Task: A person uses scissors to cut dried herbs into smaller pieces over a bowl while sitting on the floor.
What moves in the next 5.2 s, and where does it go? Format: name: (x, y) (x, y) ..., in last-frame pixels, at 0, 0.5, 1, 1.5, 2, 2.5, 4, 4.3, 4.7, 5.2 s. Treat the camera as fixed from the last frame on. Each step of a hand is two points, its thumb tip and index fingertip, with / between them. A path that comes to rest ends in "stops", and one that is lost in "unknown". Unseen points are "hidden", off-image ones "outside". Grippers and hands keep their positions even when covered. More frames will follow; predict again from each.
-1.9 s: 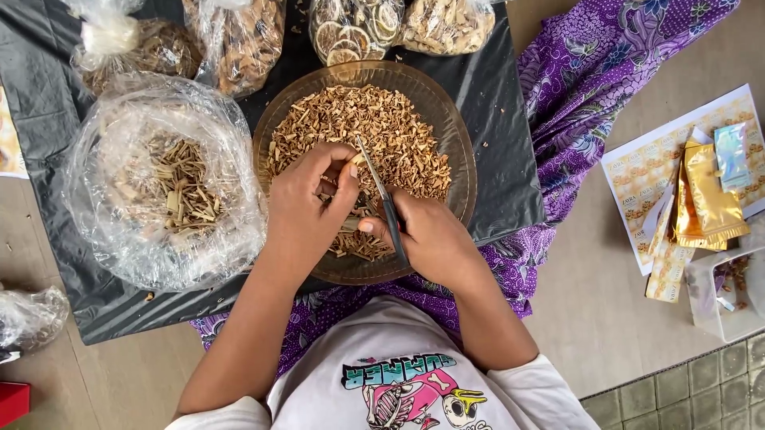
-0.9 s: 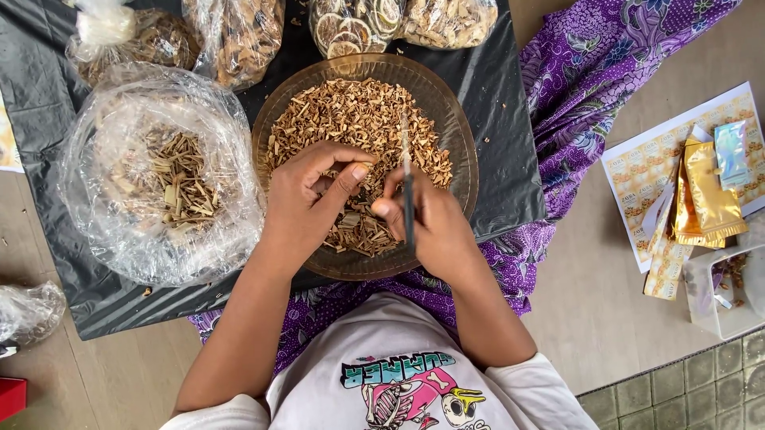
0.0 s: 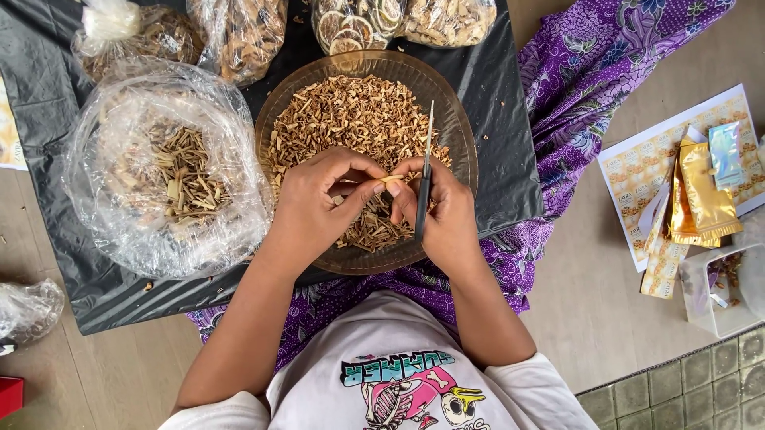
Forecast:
black-handled scissors: (426, 177) (418, 178) (421, 175) (410, 180) (418, 174) (383, 194) (382, 195) (386, 193) (386, 193) (381, 197)
dried herb piece: (390, 179) (385, 179) (391, 178) (382, 177) (374, 165) (358, 155) (356, 155) (361, 150) (361, 159) (355, 158)
left hand: (374, 184)/(380, 174) (368, 175)/(379, 173) (376, 171)/(381, 168) (374, 173)/(380, 168) (359, 153)/(364, 159) (342, 152)/(355, 161) (345, 154)/(351, 156) (351, 152)/(355, 161) (357, 157)/(358, 173) (345, 159)/(351, 175)
right hand: (392, 182)/(394, 177) (390, 188)/(393, 183) (393, 186)/(395, 182) (387, 188)/(391, 182) (388, 184)/(388, 179) (359, 225)/(387, 193) (360, 224)/(383, 203) (369, 214)/(389, 210) (363, 223)/(388, 201) (358, 228)/(379, 207)

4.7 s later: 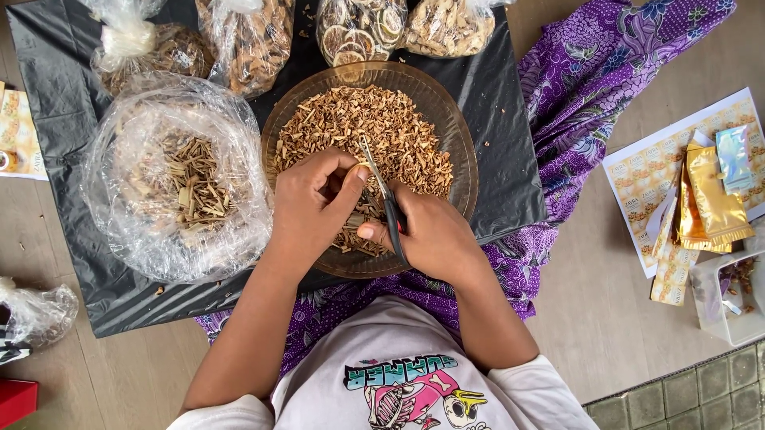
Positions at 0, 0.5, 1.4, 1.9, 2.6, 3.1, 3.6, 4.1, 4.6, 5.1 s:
left hand: (360, 164)/(361, 179) (349, 165)/(354, 181) (347, 159)/(357, 175) (352, 157)/(361, 177) (347, 167)/(349, 182) (345, 165)/(346, 183) (349, 168)/(347, 184) (351, 175)/(351, 188) (347, 166)/(346, 182) (342, 164)/(344, 175)
right hand: (366, 228)/(391, 206) (361, 232)/(382, 212) (362, 232)/(384, 215) (366, 223)/(387, 224) (369, 220)/(387, 207) (364, 231)/(387, 206) (360, 233)/(384, 208) (364, 224)/(386, 218) (360, 233)/(384, 208) (364, 225)/(381, 216)

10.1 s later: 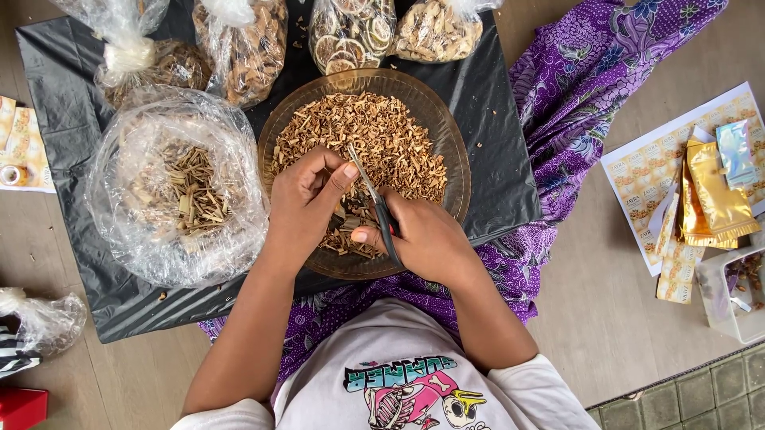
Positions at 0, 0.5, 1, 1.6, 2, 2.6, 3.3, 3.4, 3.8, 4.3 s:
right hand: (360, 232)/(381, 220) (363, 227)/(386, 225) (364, 223)/(386, 229) (359, 232)/(383, 223) (364, 228)/(384, 228) (358, 234)/(380, 217) (357, 235)/(380, 205) (358, 234)/(385, 197) (366, 224)/(383, 214) (361, 228)/(381, 211)

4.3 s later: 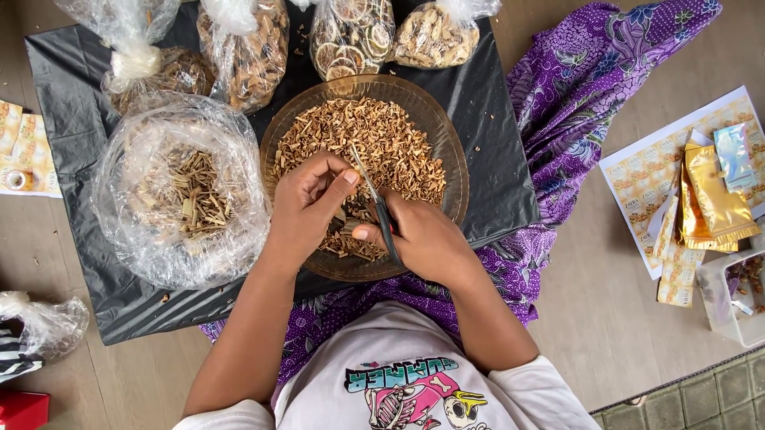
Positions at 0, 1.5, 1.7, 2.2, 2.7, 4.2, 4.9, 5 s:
black-handled scissors: (379, 202) (380, 201) (380, 202) (379, 203) (378, 204) (376, 206) (405, 189) (406, 188)
left hand: (351, 169)/(355, 184) (340, 164)/(346, 177) (347, 169)/(351, 182) (348, 167)/(354, 180) (342, 175)/(347, 185) (339, 167)/(347, 181) (331, 199)/(349, 199) (328, 206)/(348, 208)
right hand: (361, 229)/(381, 213) (361, 229)/(382, 224) (362, 233)/(382, 219) (363, 228)/(381, 221) (365, 225)/(383, 228) (362, 229)/(385, 237) (379, 204)/(390, 210) (379, 203)/(390, 209)

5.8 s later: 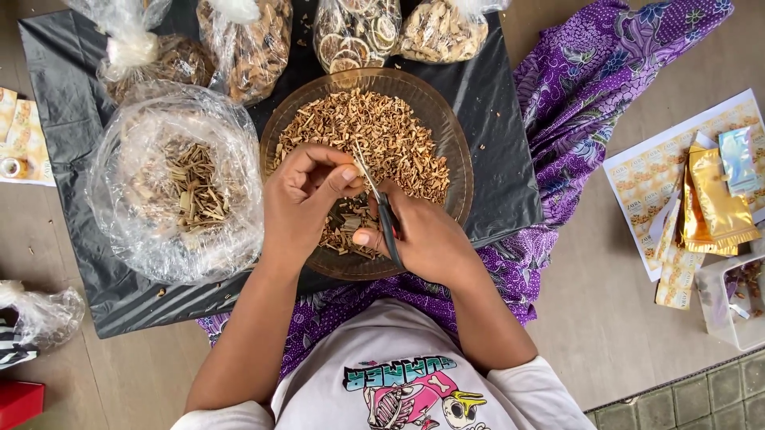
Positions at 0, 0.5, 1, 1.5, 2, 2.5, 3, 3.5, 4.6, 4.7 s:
right hand: (353, 233)/(377, 211) (366, 227)/(384, 226) (355, 241)/(380, 211) (367, 225)/(384, 214) (358, 235)/(384, 200) (358, 237)/(380, 212) (364, 225)/(382, 226) (363, 231)/(385, 221) (367, 219)/(387, 227) (367, 218)/(389, 228)

